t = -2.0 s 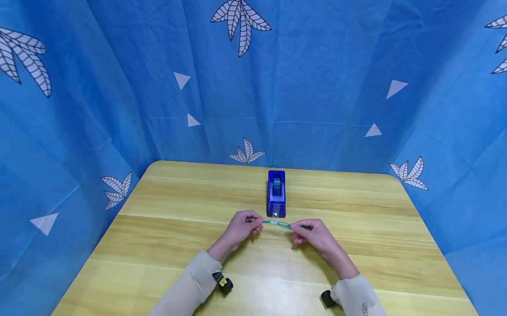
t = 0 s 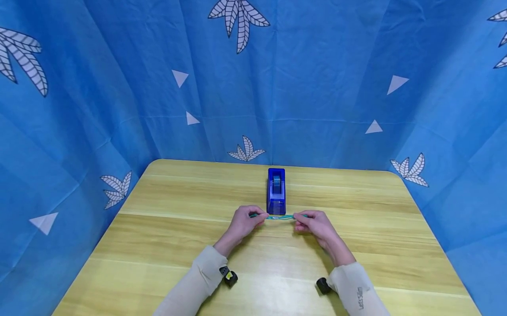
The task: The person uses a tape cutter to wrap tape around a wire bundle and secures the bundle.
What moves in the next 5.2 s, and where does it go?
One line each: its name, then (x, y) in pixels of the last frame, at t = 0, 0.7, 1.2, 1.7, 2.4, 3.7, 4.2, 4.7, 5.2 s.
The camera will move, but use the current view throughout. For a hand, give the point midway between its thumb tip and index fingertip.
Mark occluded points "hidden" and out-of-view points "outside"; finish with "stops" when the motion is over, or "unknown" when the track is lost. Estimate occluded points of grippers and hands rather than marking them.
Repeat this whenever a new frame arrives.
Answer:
left hand: (270, 215) (268, 213) (268, 213) (267, 211) (268, 210) (268, 208) (277, 203) stops

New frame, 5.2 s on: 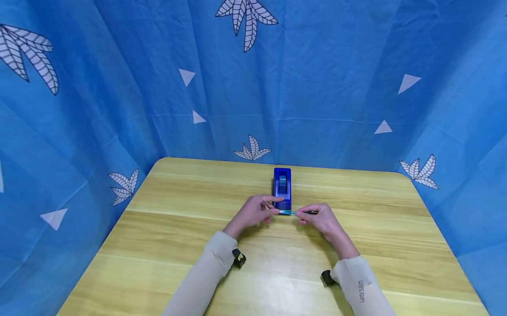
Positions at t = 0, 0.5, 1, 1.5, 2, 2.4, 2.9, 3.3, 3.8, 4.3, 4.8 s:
right hand: (297, 212) (294, 208) (284, 205) stops

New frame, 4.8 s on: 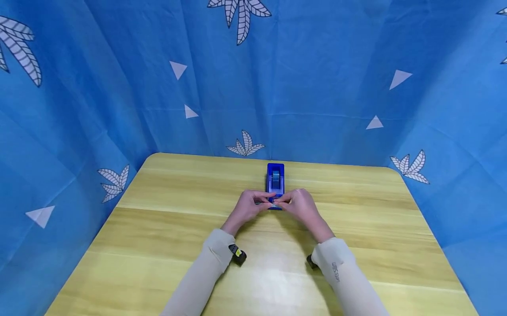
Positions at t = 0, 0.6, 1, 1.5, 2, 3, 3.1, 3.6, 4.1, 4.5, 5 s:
left hand: (276, 199) (276, 199) (276, 200) (276, 200) (276, 200) (273, 196) (272, 197) (267, 212) (262, 215) stops
right hand: (277, 202) (278, 204) (277, 202) (277, 203) (277, 205) (277, 202) (277, 202) (280, 205) (280, 208) (278, 210) (279, 213)

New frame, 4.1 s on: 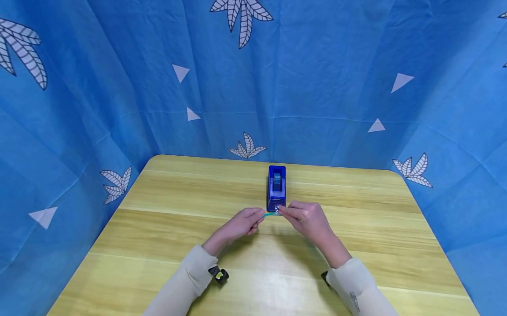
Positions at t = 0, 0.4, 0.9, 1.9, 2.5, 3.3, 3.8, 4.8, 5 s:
green wire bundle: (274, 214) (274, 214) (275, 214) (275, 220) stops
right hand: (281, 211) (280, 213) (280, 216) (280, 223) stops

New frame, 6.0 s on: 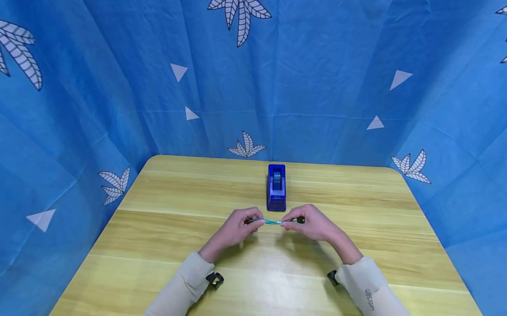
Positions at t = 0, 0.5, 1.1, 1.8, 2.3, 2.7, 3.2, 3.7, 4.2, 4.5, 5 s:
left hand: (265, 223) (259, 219) (256, 218) (257, 217) (257, 216) (257, 216) (256, 218) (255, 220) stops
right hand: (283, 224) (292, 219) (296, 216) (297, 218) (296, 217) (295, 218) (292, 219) (291, 221) (291, 223) stops

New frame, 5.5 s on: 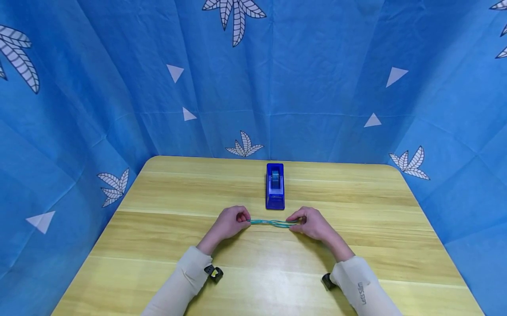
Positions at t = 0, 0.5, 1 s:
left hand: (252, 221) (250, 220) (229, 204)
right hand: (290, 225) (291, 224) (316, 211)

